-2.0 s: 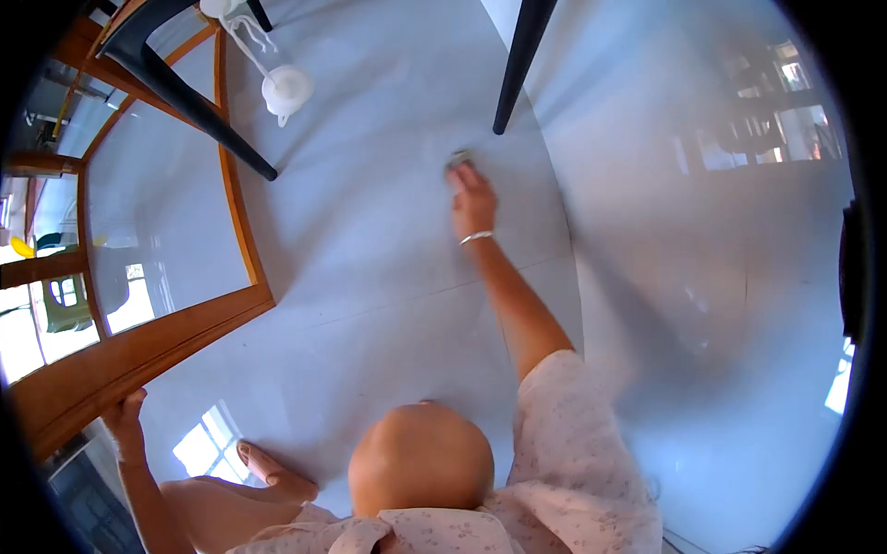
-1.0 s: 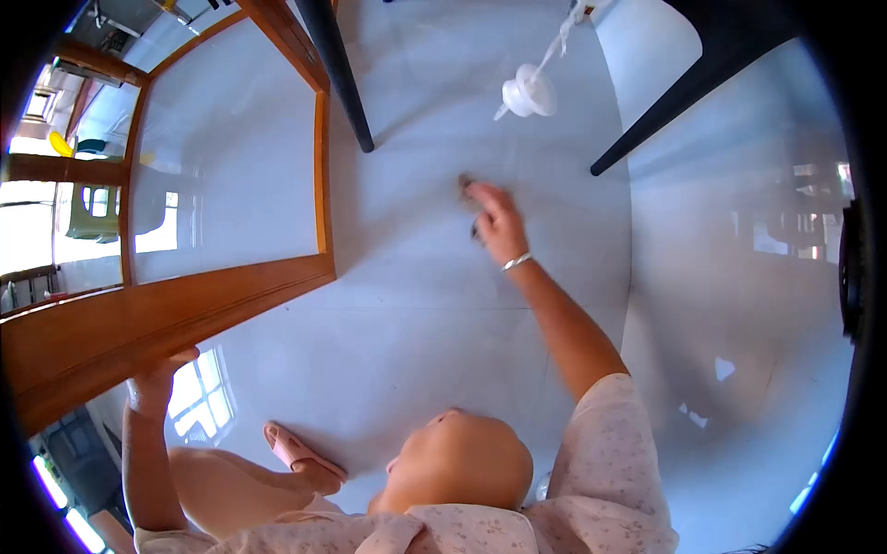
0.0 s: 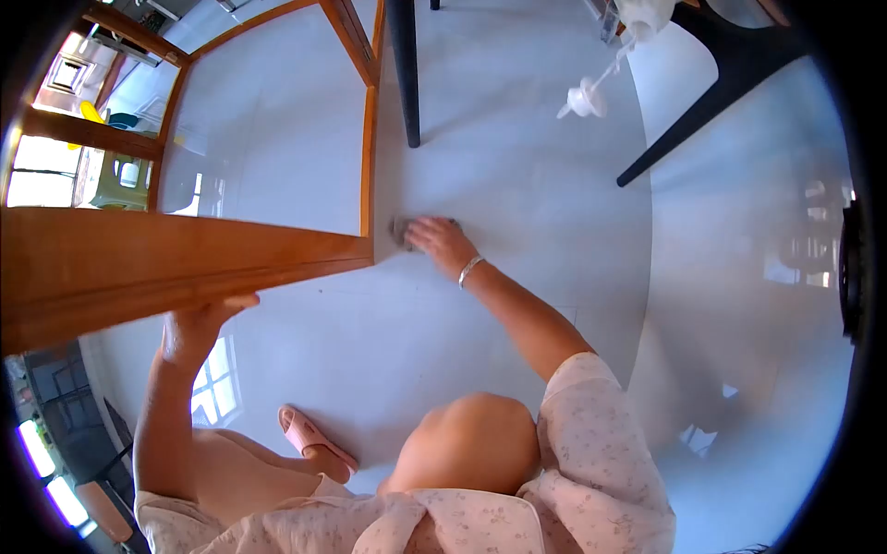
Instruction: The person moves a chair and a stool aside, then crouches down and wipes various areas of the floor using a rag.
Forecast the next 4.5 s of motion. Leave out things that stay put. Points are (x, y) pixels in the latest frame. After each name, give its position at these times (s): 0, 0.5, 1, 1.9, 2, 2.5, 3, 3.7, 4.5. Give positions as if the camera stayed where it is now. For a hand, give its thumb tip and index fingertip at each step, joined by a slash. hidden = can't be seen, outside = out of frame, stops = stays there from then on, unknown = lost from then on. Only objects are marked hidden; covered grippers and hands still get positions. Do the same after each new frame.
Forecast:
gray cleaning rag: (407, 233) (459, 193) (381, 334) (388, 322) (427, 301) (432, 289) (404, 344) (329, 364) (314, 371)
left hand: (252, 293)/(241, 276) (254, 294)/(238, 276) (261, 301)/(245, 273) (243, 338)/(247, 348) (250, 347)/(255, 358) (248, 343)/(255, 352) (230, 344)/(238, 352) (257, 364)/(264, 370) unknown
right hand: (427, 237)/(409, 231) (474, 202)/(457, 187) (403, 330)/(382, 328) (405, 334)/(387, 330) (442, 314)/(429, 299) (433, 315)/(423, 296) (410, 334)/(417, 315) (324, 359)/(336, 340) (310, 361)/(317, 342)

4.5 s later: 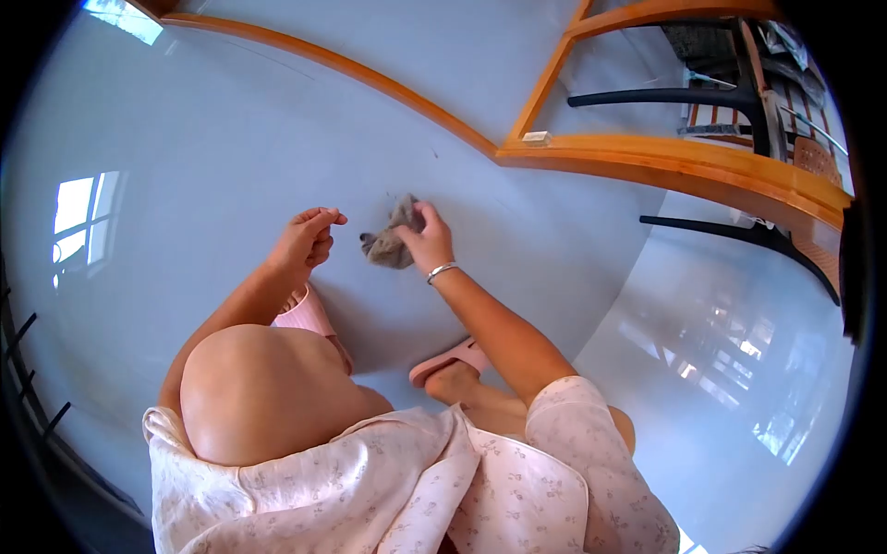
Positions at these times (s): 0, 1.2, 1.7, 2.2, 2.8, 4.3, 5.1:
gray cleaning rag: (392, 237) (447, 180) (364, 157) (392, 224) (356, 132) (410, 69) (299, 14)
right hand: (398, 223)/(412, 204) (454, 167)/(463, 149) (353, 178)/(357, 149) (392, 229)/(406, 202) (356, 131)/(372, 113) (407, 59)/(413, 43) (316, 30)/(301, 18)

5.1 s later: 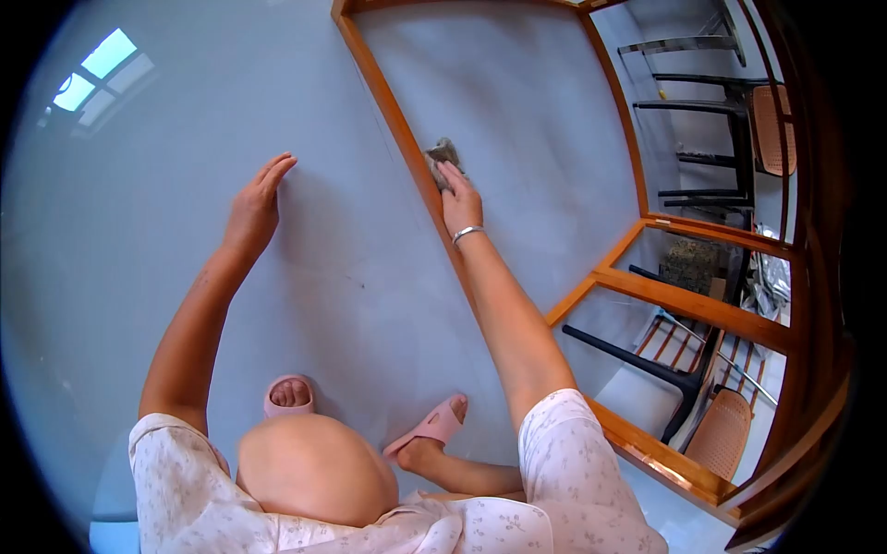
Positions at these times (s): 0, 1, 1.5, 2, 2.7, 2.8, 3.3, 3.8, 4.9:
gray cleaning rag: (443, 159) (412, 40) (398, 79) (451, 194) (471, 236) (472, 236) (401, 297) (552, 287) (493, 271)
left hand: (270, 180)/(288, 157) (244, 181)/(255, 150) (247, 178)/(258, 149) unknown
right hand: (446, 189)/(442, 164) (411, 49)/(412, 26) (417, 90)/(396, 80) (465, 207)/(450, 193) (480, 227)/(463, 218) (481, 224)/(464, 218) (427, 274)/(397, 257) (573, 264)/(568, 260) (493, 284)/(491, 276)

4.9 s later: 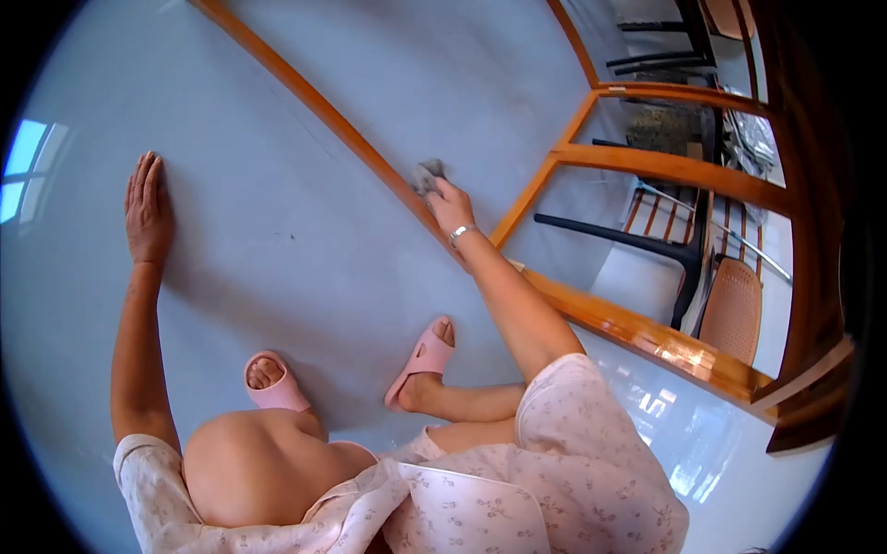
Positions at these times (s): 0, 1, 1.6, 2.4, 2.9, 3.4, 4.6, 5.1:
gray cleaning rag: (428, 177) (455, 128) (366, 129) (297, 131) (220, 105) (182, 130) (313, 295) (310, 259)
left hand: (158, 180)/(159, 153) (152, 181)/(154, 153) (153, 182)/(152, 157) (148, 182)/(147, 155) (150, 185)/(148, 156) (147, 186)/(145, 162) (275, 340)/(269, 334) (307, 324)/(313, 284)
right hand: (431, 191)/(428, 183) (444, 133)/(445, 119) (388, 126)/(380, 108) (291, 151)/(303, 117) (227, 125)/(225, 98) (189, 122)/(185, 108) (348, 272)/(354, 245) (320, 276)/(307, 246)

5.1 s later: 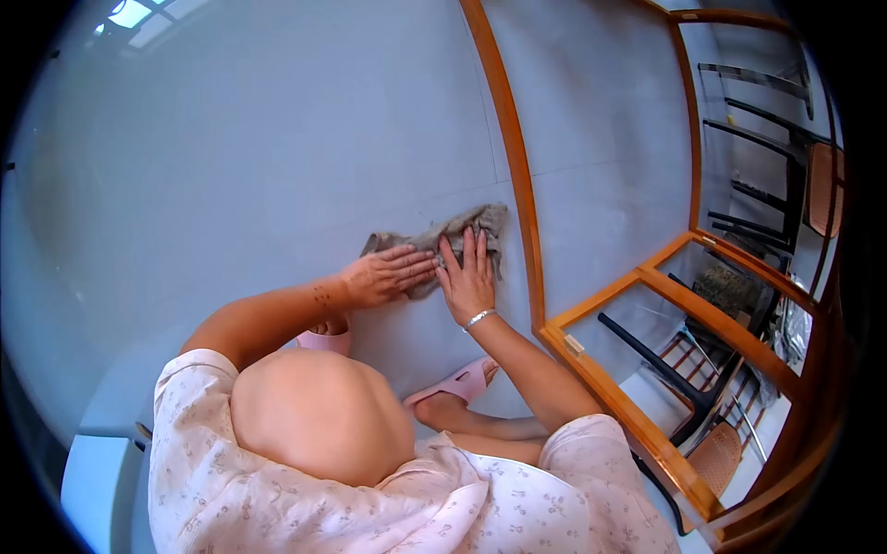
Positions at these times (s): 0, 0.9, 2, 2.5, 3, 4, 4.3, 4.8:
gray cleaning rag: (441, 248) (352, 188) (450, 209) (438, 101) outside (363, 96) outside outside
left hand: (404, 297)/(433, 268) (320, 234)/(346, 215) (269, 161)/(270, 131) (185, 97)/(169, 81) stops
right hand: (439, 265)/(444, 236) (392, 215)/(375, 191) (473, 238)/(489, 208) (429, 102)/(470, 79) outside (331, 121)/(363, 89) outside outside

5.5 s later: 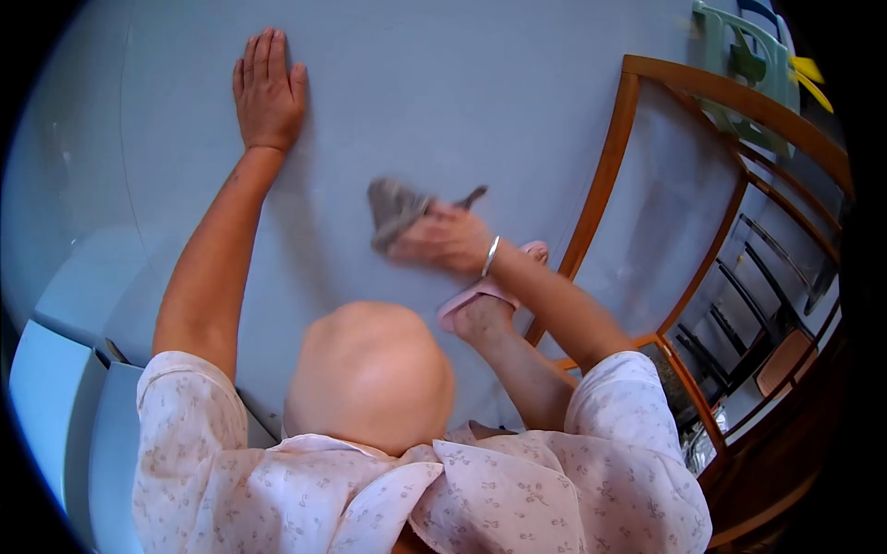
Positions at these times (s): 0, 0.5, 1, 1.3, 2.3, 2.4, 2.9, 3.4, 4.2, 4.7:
gray cleaning rag: (405, 216) outside (371, 11) outside outside outside outside (611, 249) (593, 237) (638, 116)
left hand: (299, 59)/(282, 26) (288, 61)/(275, 30) (247, 69)/(240, 41) (260, 67)/(243, 40) (179, 146)/(154, 143) (183, 144)/(156, 139) (182, 142)/(153, 141) (208, 134)/(164, 133) (401, 148)/(373, 100) (398, 150)/(379, 106)
right hand: (432, 245)/(395, 247) outside (369, 61)/(340, 47) outside outside outside outside (648, 230)/(642, 201) (593, 238)/(603, 235) (644, 111)/(647, 102)

